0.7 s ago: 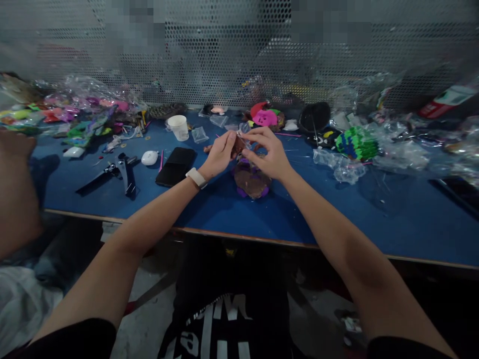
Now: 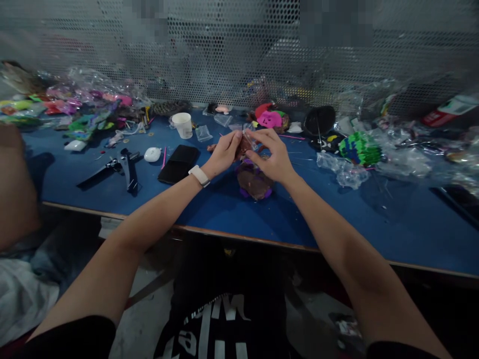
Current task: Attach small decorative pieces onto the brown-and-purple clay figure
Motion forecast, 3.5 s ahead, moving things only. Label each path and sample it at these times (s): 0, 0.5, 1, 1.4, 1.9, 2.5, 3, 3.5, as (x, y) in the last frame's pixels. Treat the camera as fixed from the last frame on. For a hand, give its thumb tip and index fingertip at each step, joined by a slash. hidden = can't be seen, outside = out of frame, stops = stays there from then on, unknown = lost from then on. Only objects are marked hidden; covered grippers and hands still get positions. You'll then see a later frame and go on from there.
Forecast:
brown-and-purple clay figure: (252, 175) (253, 176) (253, 176) (253, 176) (252, 177) (254, 178) (256, 174) (258, 184)
left hand: (244, 130)/(242, 147) (243, 131)/(244, 148) (245, 132)/(246, 148) (250, 134)/(249, 146) (244, 131)/(249, 140) (250, 135)/(252, 142) (247, 152)/(250, 153) (253, 163)/(279, 137)
right hand: (246, 153)/(243, 132) (246, 154)/(242, 136) (247, 155)/(243, 144) (249, 152)/(246, 140) (247, 152)/(245, 143) (247, 149)/(247, 148) (264, 134)/(277, 131) (251, 144)/(262, 144)

